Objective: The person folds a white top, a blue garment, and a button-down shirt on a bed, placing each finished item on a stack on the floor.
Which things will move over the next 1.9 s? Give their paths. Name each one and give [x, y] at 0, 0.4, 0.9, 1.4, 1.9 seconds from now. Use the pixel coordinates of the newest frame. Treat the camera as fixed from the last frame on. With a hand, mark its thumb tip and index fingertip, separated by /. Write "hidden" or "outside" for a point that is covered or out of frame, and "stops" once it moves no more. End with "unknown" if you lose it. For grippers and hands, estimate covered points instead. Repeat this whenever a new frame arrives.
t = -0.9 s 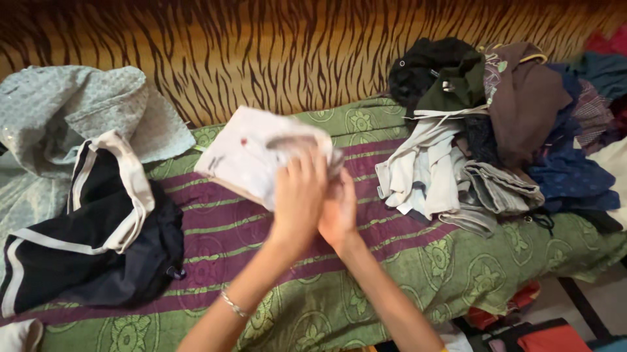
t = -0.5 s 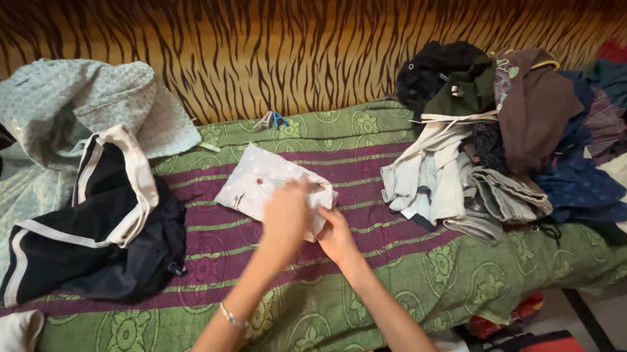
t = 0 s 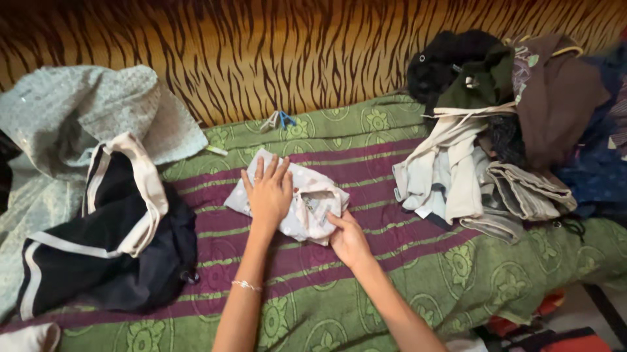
folded white button-down shirt: [288, 198] [293, 191] [310, 178] [379, 176] [538, 351]
left hand: [289, 174]/[286, 158] [252, 170]/[242, 163] [237, 167]/[263, 165] [376, 195]/[375, 180] outside/[539, 323]
right hand: [329, 214]/[326, 197] [333, 210]/[329, 195] [351, 207]/[348, 190] [452, 224]/[415, 204] outside

